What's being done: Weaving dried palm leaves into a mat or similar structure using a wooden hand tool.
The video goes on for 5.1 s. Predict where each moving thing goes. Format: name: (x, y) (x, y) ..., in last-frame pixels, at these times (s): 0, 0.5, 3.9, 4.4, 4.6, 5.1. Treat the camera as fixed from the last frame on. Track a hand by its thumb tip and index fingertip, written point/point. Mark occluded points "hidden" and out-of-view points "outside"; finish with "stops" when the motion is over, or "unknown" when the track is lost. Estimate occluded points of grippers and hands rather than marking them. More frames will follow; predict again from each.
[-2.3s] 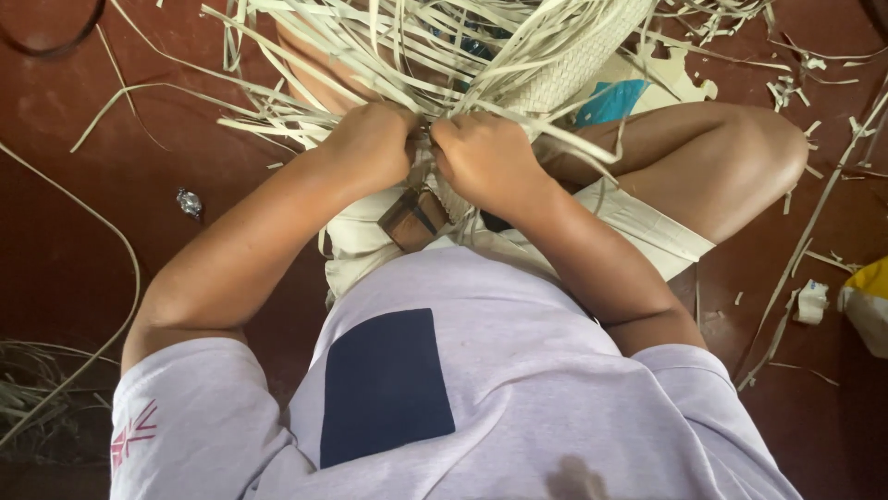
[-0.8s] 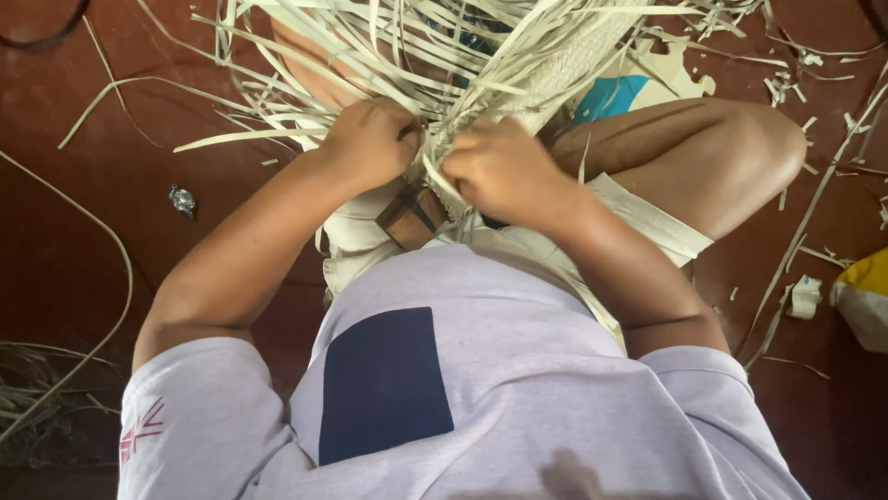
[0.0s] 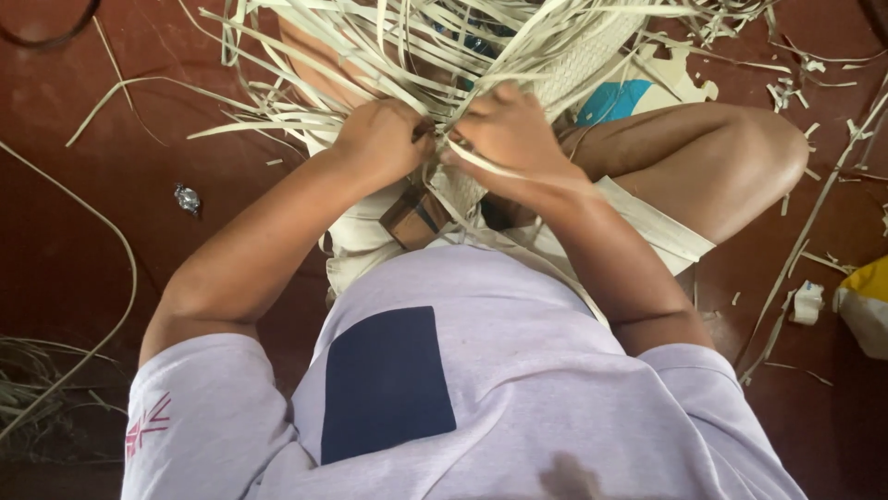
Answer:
long dried palm strip: hidden hidden (493, 26) (564, 85) (639, 69) (664, 209)
left hand: (424, 140)/(417, 131) (429, 138)/(410, 132) outside (449, 141)/(449, 83) (445, 148)/(436, 71) (455, 162)/(462, 143)
right hand: (449, 161)/(457, 139) (458, 97)/(467, 94) (473, 96)/(480, 107) (578, 86)/(579, 47) (634, 96)/outside (731, 45)/(682, 56)

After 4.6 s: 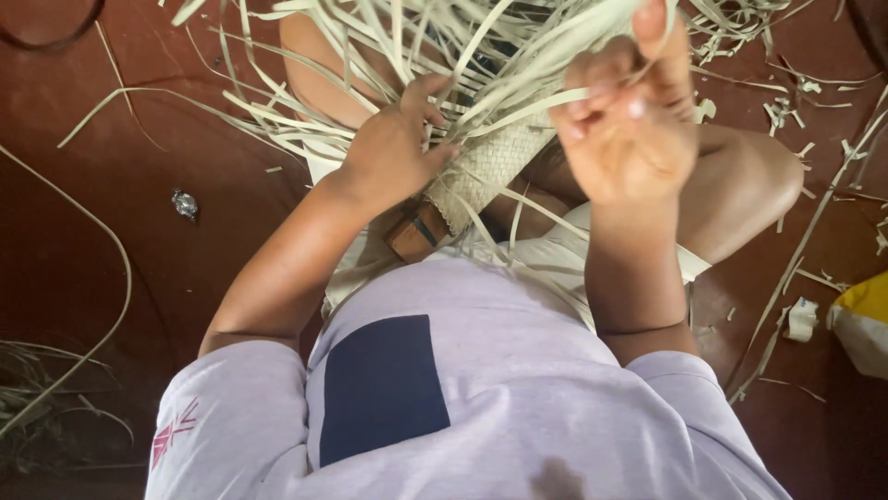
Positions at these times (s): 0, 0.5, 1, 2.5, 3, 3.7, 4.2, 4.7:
long dried palm strip: (631, 76) (664, 210) (622, 141) (128, 96) (279, 182) (230, 129) (116, 191) (154, 173)
left hand: (446, 152)/(438, 78) (455, 166)/(463, 147) (445, 107)/(440, 109) (82, 116)/(132, 122) (411, 210)/(416, 190) (225, 103)/(241, 95) (415, 146)/(404, 137) (415, 145)/(408, 144)
right hand: (627, 102)/(648, 5) (717, 53)/(672, 63) (643, 108)/(623, 107) (545, 178)/(530, 165) (450, 149)/(444, 140) (521, 91)/(523, 80) (458, 136)/(451, 121) (447, 127)/(449, 127)

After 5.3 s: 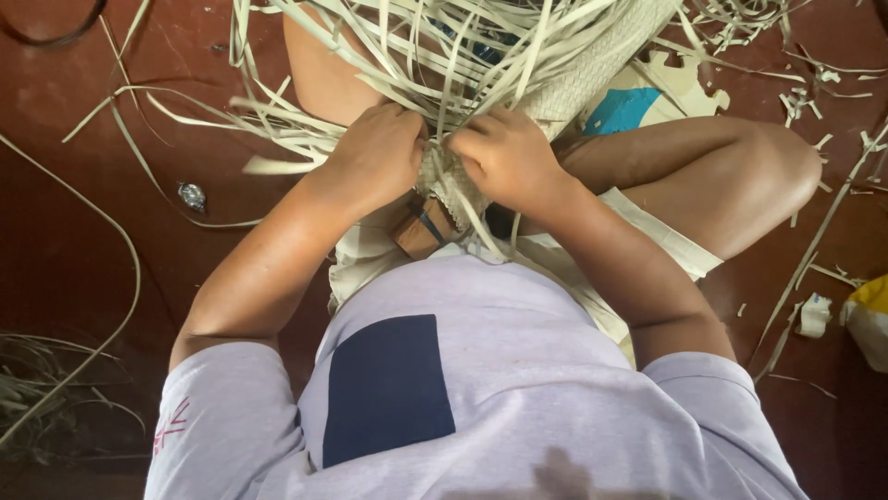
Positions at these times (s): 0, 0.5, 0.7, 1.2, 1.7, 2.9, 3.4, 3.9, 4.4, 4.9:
left hand: (421, 143)/(413, 143) (426, 144)/(417, 139) (429, 140)/(421, 143) (425, 143)/(422, 139) (422, 155)/(421, 139) (428, 144)/(421, 135) (428, 135)/(423, 139) (419, 140)/(414, 141) (441, 145)/(411, 145) (410, 90)/(408, 90)
right hand: (457, 143)/(463, 150) (464, 97)/(458, 95) (468, 115)/(458, 113) (449, 145)/(447, 137) (444, 144)/(441, 135) (436, 139)/(446, 129) (431, 150)/(441, 136) (459, 129)/(451, 116) (440, 156)/(447, 148) (434, 152)/(443, 142)

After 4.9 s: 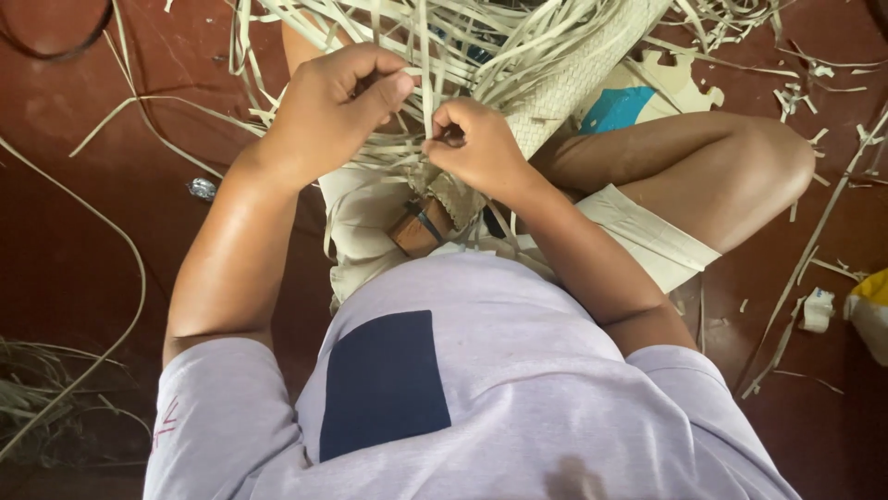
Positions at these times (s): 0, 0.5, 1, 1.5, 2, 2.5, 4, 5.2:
left hand: (404, 87)/(402, 87) (336, 149)/(347, 126) (337, 174)/(338, 150) (315, 175)/(321, 140) (410, 145)/(412, 138) (413, 142)/(406, 143) (420, 150)/(415, 141) (417, 144)/(418, 142)
right hand: (430, 149)/(440, 139) (463, 137)/(464, 119) (484, 77)/(457, 77) (503, 85)/(500, 57) (453, 142)/(473, 144) (442, 131)/(448, 120) (444, 145)/(446, 134) (438, 127)/(436, 126)

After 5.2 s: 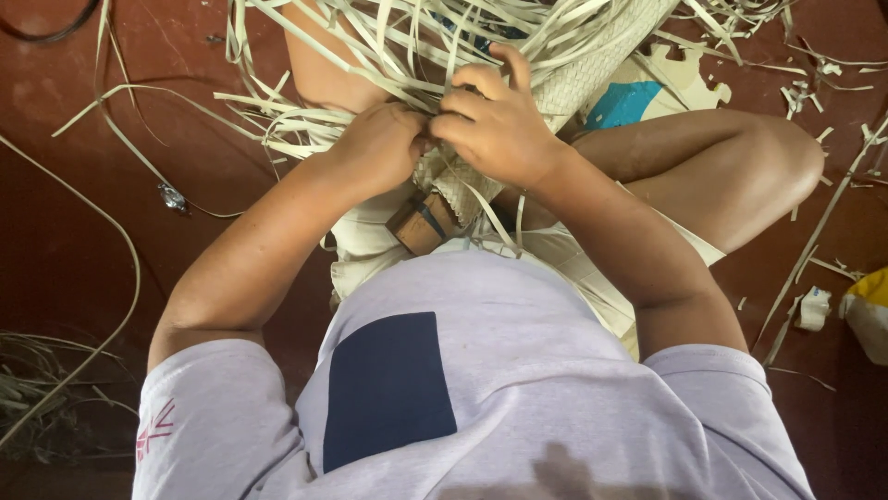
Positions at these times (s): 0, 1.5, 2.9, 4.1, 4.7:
right hand: (444, 127)/(443, 125) (449, 135)/(443, 135) (449, 127)/(452, 125) (475, 131)/(487, 131) (517, 114)/(523, 113)

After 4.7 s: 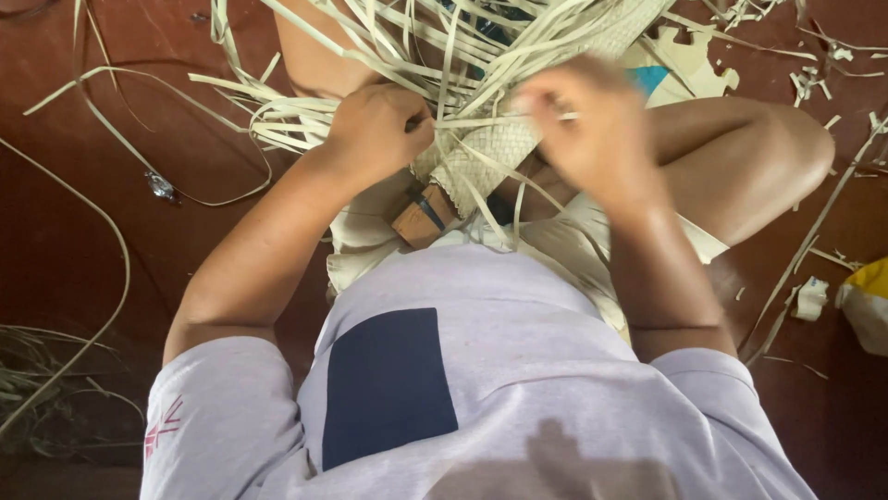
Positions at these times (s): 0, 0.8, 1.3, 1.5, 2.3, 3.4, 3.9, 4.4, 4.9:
right hand: (519, 101)/(525, 101) (448, 106)/(450, 98) (448, 116)/(449, 106) (445, 110)/(449, 103) (445, 107)/(452, 96) (449, 122)/(452, 116) (445, 115)/(467, 126) (461, 128)/(449, 111) (459, 127)/(452, 119)

